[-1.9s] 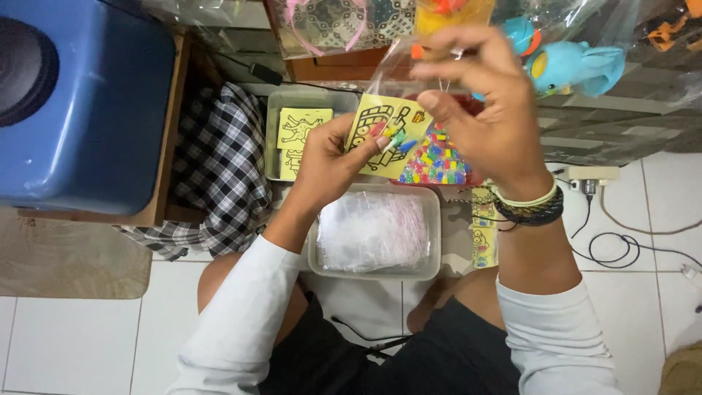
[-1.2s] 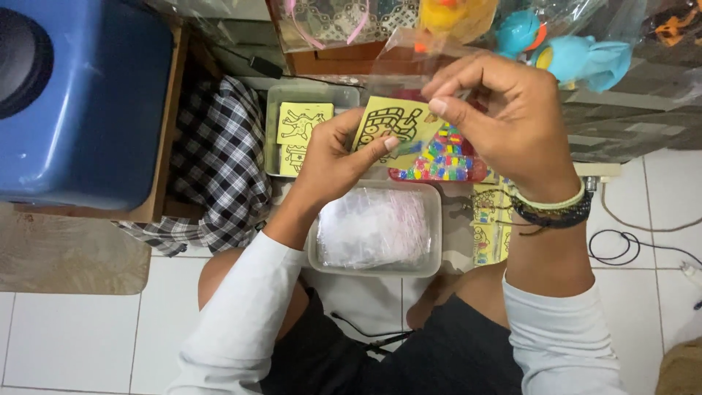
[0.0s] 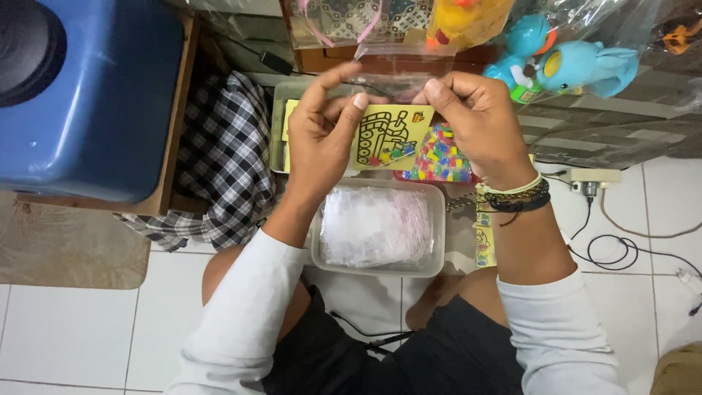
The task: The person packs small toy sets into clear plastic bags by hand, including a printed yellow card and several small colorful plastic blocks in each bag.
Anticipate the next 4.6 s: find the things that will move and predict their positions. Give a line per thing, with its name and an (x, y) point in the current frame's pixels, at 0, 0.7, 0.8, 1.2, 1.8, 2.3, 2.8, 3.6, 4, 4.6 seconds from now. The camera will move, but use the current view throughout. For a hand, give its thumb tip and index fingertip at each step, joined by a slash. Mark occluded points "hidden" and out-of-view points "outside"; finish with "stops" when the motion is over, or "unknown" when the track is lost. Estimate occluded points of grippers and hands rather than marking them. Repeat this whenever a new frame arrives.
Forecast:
clear bag with yellow tank card and colorful blocks: (391, 132) (378, 124) (377, 124) (373, 127) (377, 135) (386, 131) (412, 134) (511, 161) (534, 167) (469, 217)
left hand: (363, 101)/(354, 68) (375, 115)/(377, 93) (371, 113)/(374, 91) (368, 114)/(371, 91) (363, 116)/(360, 107) (365, 122)/(364, 114) (388, 123)/(377, 129) (360, 186)/(368, 169) (341, 211)/(336, 184) (348, 206)/(348, 190)
right hand: (431, 90)/(419, 107) (413, 97)/(438, 51) (403, 108)/(422, 64) (401, 115)/(401, 95) (398, 118)/(405, 114) (416, 107)/(420, 99) (441, 126)/(446, 110) unknown

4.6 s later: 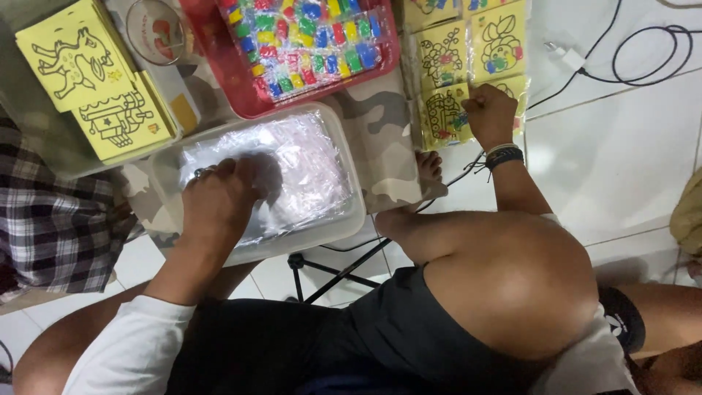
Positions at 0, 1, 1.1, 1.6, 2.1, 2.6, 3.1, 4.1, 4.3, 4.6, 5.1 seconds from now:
clear bag with yellow tank card and colorful blocks: (449, 115) (431, 228) stops
clear plastic zip bag: hidden (227, 224) (196, 204) (109, 238) (79, 231) outside outside outside (52, 235) (104, 239) (103, 234)
yellow card with deer drawing: (73, 55) (73, 55) (73, 55) (73, 55) (73, 55) (73, 55) (58, 60) outside hidden hidden outside
left hand: (255, 193)/(244, 173) (219, 241)/(217, 236) (207, 246)/(197, 243) (105, 269)/(126, 247) (106, 247)/(101, 235) outside outside outside (42, 236)/(27, 214) (105, 246)/(98, 228) (96, 255)/(98, 217)
right hand: (466, 103)/(471, 101) (302, 194)/(249, 105) (221, 244)/(214, 185) (106, 217)/(81, 184) (104, 272)/(64, 247) (133, 150)/(114, 139) (150, 100)/(143, 58) unknown

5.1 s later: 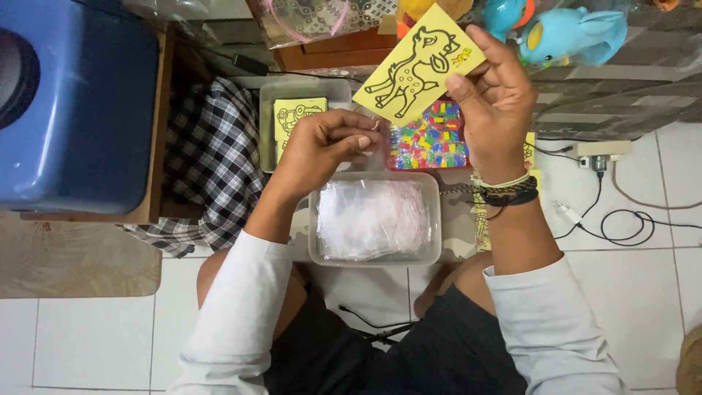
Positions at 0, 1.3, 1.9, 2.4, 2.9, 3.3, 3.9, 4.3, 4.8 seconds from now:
clear plastic zip bag: (375, 134) (375, 132) (345, 108) (329, 99) (339, 103) (358, 111) (377, 118) (371, 121) (377, 125)
yellow card with deer drawing: (419, 66) (366, 145) (339, 124) (319, 112) (332, 120) (350, 132) (365, 134) (362, 134) (373, 135)
small pack of colorful blocks: hidden hidden hidden (435, 128) (424, 115) (444, 76) (417, 102) (397, 114) (391, 102)
left hand: (369, 141)/(375, 128) (368, 154)/(372, 130) (326, 134)/(327, 118) (312, 127)/(312, 106) (324, 130)/(325, 114) (344, 140)/(346, 132) (351, 141)/(353, 130) (350, 145)/(356, 130) (356, 145)/(358, 132)
right hand: (448, 81)/(472, 32) (398, 117)/(395, 115) (437, 130)/(433, 120) (441, 140)/(435, 130) (433, 116)/(435, 109) (451, 88)/(461, 43) (423, 126)/(413, 121) (401, 108)/(393, 106) (398, 104)/(400, 97)

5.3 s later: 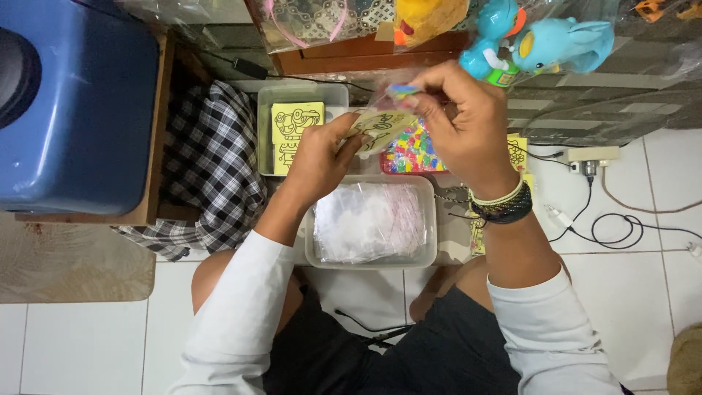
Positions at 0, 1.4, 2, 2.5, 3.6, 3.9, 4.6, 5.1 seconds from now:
clear plastic zip bag: (384, 118) (300, 74) (285, 72) (294, 74) (390, 111) (386, 116) (373, 106) (365, 116)
yellow card with deer drawing: (380, 129) (299, 76) (285, 75) (292, 78) (382, 127) (380, 132) (370, 120) (364, 133)
small pack of colorful blocks: (403, 94) (320, 87) (293, 96) (300, 97) (389, 132) (389, 145) (381, 133) (357, 146)
thin wooden stick: hidden hidden hidden (368, 117) (394, 108) hidden hidden hidden
left hand: (360, 142)/(367, 122) (296, 85)/(291, 67) (281, 98)/(266, 74) (285, 96)/(268, 67) (372, 141)/(373, 124) (377, 139)/(377, 127) (371, 138)/(372, 115) (346, 112)/(351, 116)
right hand: (407, 97)/(414, 91) (393, 117)/(390, 111) (365, 120)/(366, 113) (378, 119)/(382, 117) (409, 93)/(411, 86) (399, 103)/(396, 99) (405, 99)/(406, 98) (388, 108)/(413, 21)

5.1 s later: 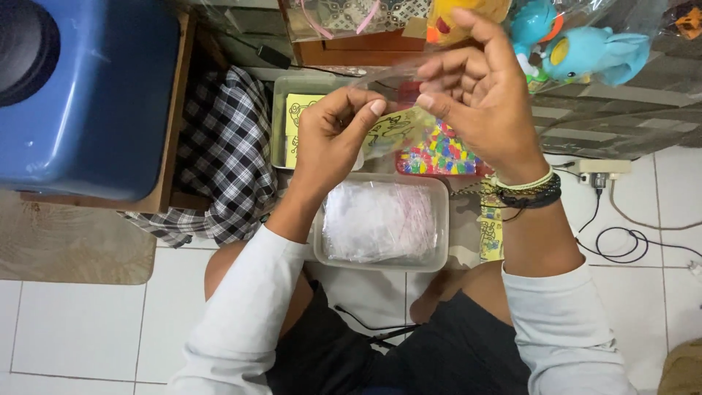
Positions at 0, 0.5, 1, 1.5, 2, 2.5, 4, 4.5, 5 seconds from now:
clear plastic zip bag: (397, 112) (382, 110) (395, 107) (384, 106) (377, 108) (376, 110) (403, 119) (542, 140) (567, 157)
yellow card with deer drawing: (395, 129) (377, 129) (391, 127) (382, 123) (374, 124) (374, 118) (401, 119) (542, 140) (565, 157)
small pack of colorful blocks: (386, 143) (371, 141) (386, 146) (377, 142) (372, 143) (368, 132) (402, 143) (525, 147) (553, 171)
left hand: (377, 106)/(382, 111) (354, 92)/(357, 79) (375, 118)/(358, 53) (363, 98)/(366, 84) (365, 107)/(365, 85) (360, 107)/(357, 90) (369, 105)/(363, 100) (370, 177)/(373, 158) (341, 208)/(344, 191)
right hand: (423, 104)/(459, 14) (418, 93)/(406, 105) (444, 73)/(427, 94) (421, 91)/(446, 31) (410, 103)/(410, 86) (410, 104)/(409, 84) (434, 115)/(435, 107) (567, 137)/(571, 135) (584, 155)/(576, 149)

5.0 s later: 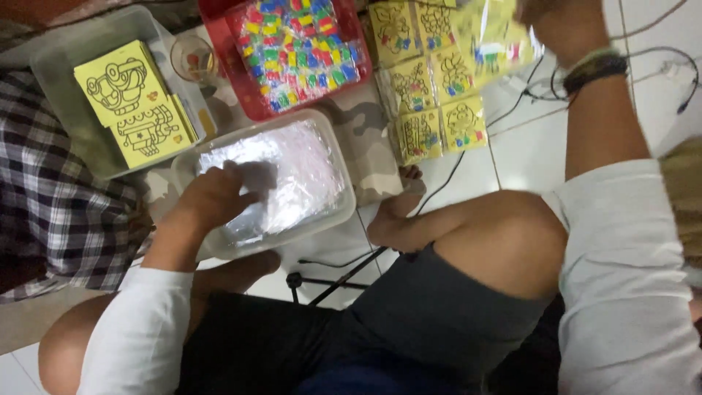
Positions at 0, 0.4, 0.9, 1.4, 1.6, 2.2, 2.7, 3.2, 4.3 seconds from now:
clear plastic zip bag: (499, 38) (438, 68) (419, 43) (404, 51) stops
yellow card with deer drawing: (497, 38) (438, 68) (419, 43) (404, 51) stops
small pack of colorful blocks: (499, 53) (441, 78) (417, 48) (393, 78) hidden hidden hidden hidden hidden
clear plastic zip bag: hidden hidden hidden hidden (291, 173) (285, 171) (265, 191) (278, 184) (331, 162)
left hand: (251, 200)/(250, 174) (269, 199)/(260, 164) (263, 195)/(255, 166) (265, 184)/(271, 174) (257, 183)/(265, 179) (256, 196)/(255, 182) (248, 205)/(230, 159) (255, 198)/(254, 195) (251, 192)/(269, 160)
right hand: (533, 18)/(520, 12) (459, 53)/(463, 44) (438, 26)/(437, 25) outside (312, 93)/(305, 71) (319, 143)/(311, 137) (277, 156)/(271, 157) (284, 155)/(279, 136) (346, 137)/(342, 137)

